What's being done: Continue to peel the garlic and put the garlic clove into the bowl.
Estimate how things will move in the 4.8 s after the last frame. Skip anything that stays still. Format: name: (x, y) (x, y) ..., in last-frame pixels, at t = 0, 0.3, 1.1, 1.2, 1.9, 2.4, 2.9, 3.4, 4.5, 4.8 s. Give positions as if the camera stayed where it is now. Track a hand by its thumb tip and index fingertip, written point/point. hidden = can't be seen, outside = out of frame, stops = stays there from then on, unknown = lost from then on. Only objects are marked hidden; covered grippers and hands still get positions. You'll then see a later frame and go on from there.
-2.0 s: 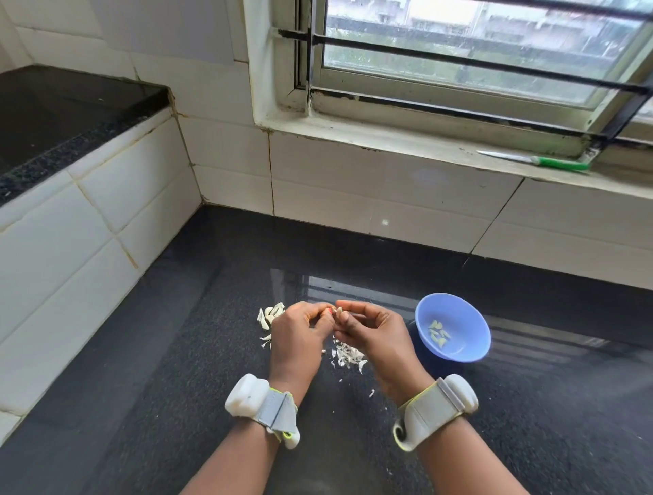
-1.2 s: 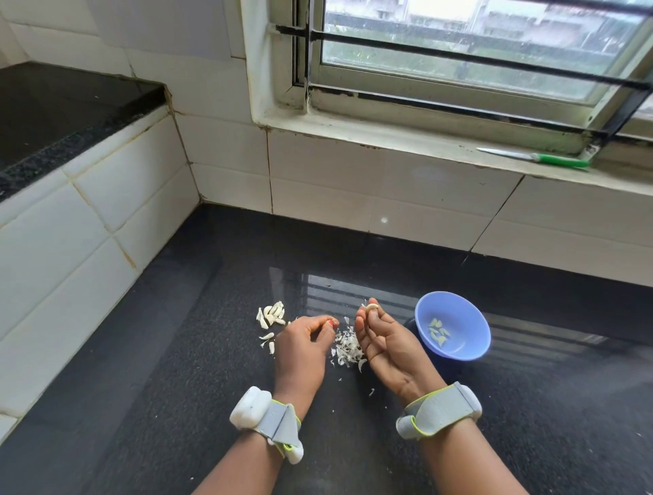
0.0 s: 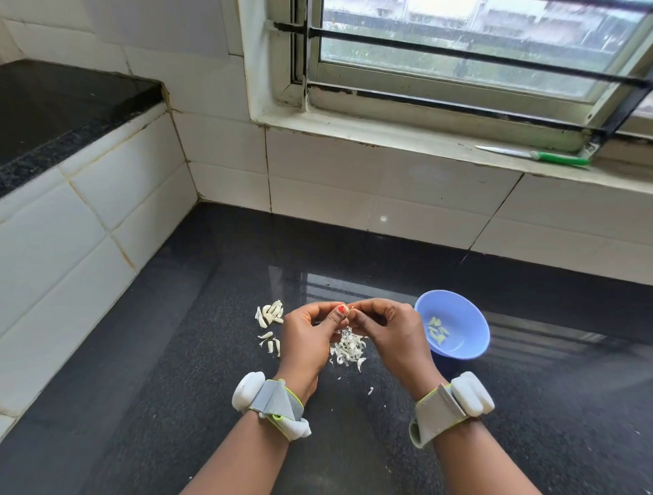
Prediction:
left hand: (342, 307)/(345, 306) (341, 311)/(343, 310) (348, 311)/(347, 309) (347, 313)/(347, 310) (347, 313)/(346, 304) (335, 308)/(335, 301) (333, 310)/(333, 298) (336, 308)/(336, 300) (338, 317)/(340, 313) (332, 313)/(337, 311)
right hand: (348, 315)/(344, 309) (345, 317)/(343, 315) (348, 311)/(349, 314) (348, 313)/(349, 317) (350, 305)/(350, 311) (356, 303)/(356, 313) (358, 327)/(355, 323) (344, 310)/(342, 304) (339, 320)/(337, 311) (338, 317)/(339, 308)

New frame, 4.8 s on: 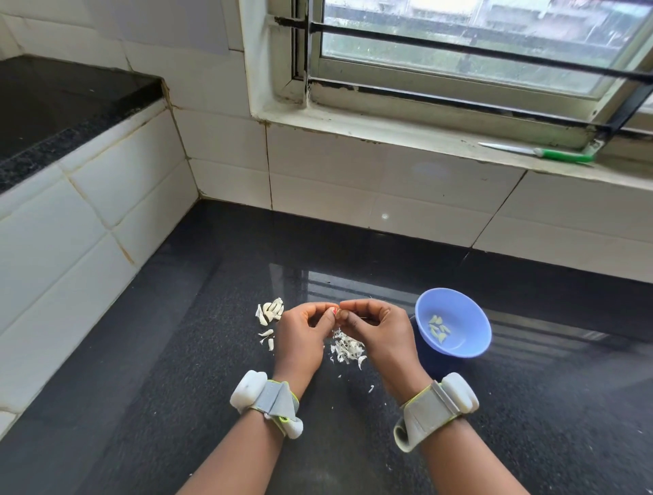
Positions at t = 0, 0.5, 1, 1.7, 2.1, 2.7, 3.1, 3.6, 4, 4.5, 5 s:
yellowish garlic clove: (338, 311) (347, 310) (358, 325) (362, 320) (362, 320) (362, 320) hidden hidden hidden hidden hidden
slender garlic clove: hidden hidden hidden (279, 344) (274, 332) (267, 315) (317, 319) (352, 315) (358, 310) (350, 309) (351, 310)
left hand: (333, 311)/(338, 309) (321, 314)/(333, 307) (306, 312)/(318, 305) (248, 304)/(261, 299) (249, 302)/(263, 298) (252, 299)/(265, 295) (312, 317)/(316, 315) (346, 309)/(348, 315) (350, 302)/(356, 307) (344, 307)/(354, 308) (344, 310)/(354, 312)
right hand: (339, 315)/(340, 306) (354, 315)/(346, 309) (362, 326)/(358, 321) (305, 322)/(291, 319) (282, 327)/(280, 324) (284, 340)/(265, 323) (321, 319)/(325, 310) (354, 315)/(350, 320) (363, 314)/(358, 314) (354, 312)/(354, 310) (354, 306)/(353, 305)

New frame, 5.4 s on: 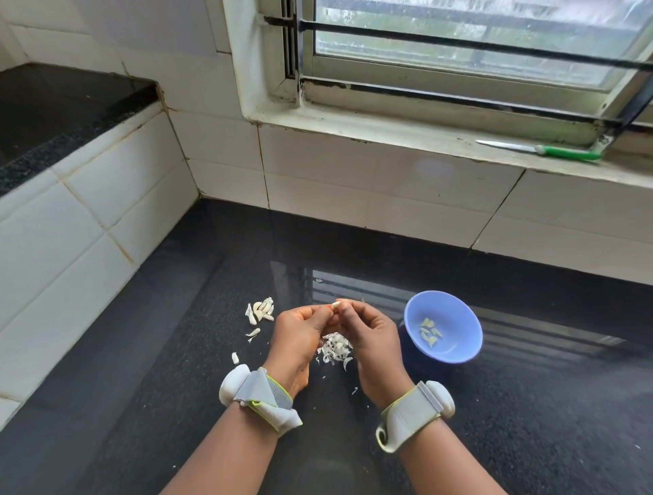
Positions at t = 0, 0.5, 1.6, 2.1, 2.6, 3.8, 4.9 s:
slender garlic clove: (336, 304) (352, 300) (340, 309) (342, 308) (343, 311) (338, 311) (339, 307)
right hand: (341, 306)/(334, 305) (350, 302)/(341, 300) (345, 307)/(339, 310) (339, 308)/(336, 317) (343, 317)/(334, 321) (342, 310)/(338, 311) (341, 309)/(341, 312)

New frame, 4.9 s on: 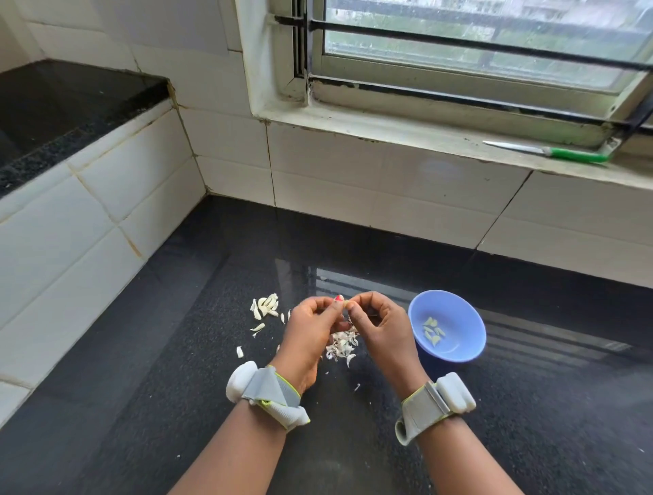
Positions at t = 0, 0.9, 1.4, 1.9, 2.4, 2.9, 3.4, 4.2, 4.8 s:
slender garlic clove: (344, 303) (330, 301) (333, 308) (344, 310) (344, 307) (342, 306) hidden hidden hidden
left hand: (340, 300)/(347, 307) (327, 296)/(339, 300) (328, 305)/(339, 303) (342, 309)/(345, 309) (341, 305)/(340, 311) (339, 306)/(338, 311) (333, 315)/(336, 317) (348, 327)/(357, 334) (229, 316)/(238, 301)
right hand: (345, 305)/(345, 308) (355, 321)/(347, 318) (339, 310)/(343, 304) (346, 308)/(352, 296) (348, 309)/(345, 299) (348, 309)/(340, 301) (418, 300)/(419, 289) (422, 294)/(406, 282) (292, 297)/(268, 285)

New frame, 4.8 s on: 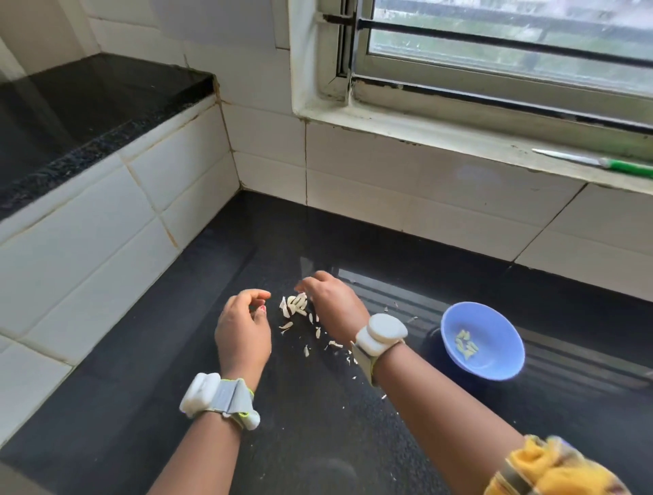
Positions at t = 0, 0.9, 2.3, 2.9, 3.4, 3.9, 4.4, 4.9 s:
plump garlic clove: (302, 295) (311, 299) (371, 331) (373, 322) (369, 323) (358, 321) (370, 320) (371, 324)
left hand: (259, 312)/(269, 297) (312, 296)/(313, 289) (372, 331)/(375, 325) (370, 315)/(372, 326) (359, 317)/(365, 326) (353, 313)/(364, 324) (361, 318)/(368, 317) (363, 318)/(369, 321)
right hand: (321, 298)/(297, 284) (309, 298)/(307, 293) (383, 314)/(378, 308) (370, 327)/(372, 321) (372, 325)/(371, 322) (368, 326)/(364, 324) (378, 329)/(380, 327) (373, 325)/(374, 321)

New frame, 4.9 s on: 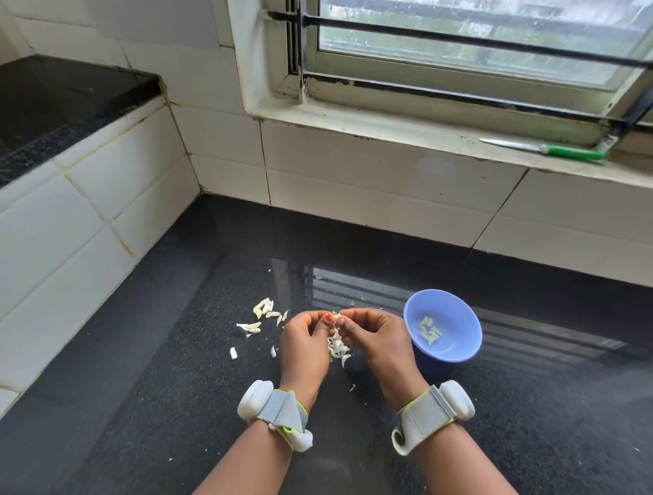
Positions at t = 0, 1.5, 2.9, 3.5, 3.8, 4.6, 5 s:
left hand: (328, 314)/(333, 316) (333, 320)/(338, 323) (342, 314)/(345, 319) (338, 315)/(344, 317) (337, 314)/(343, 316) (340, 310)/(340, 303) (344, 314)/(344, 311)
right hand: (336, 320)/(337, 315) (347, 315)/(337, 312) (345, 326)/(353, 301) (342, 324)/(353, 301) (348, 314)/(358, 300) (346, 317)/(349, 304) (346, 318)/(345, 320)

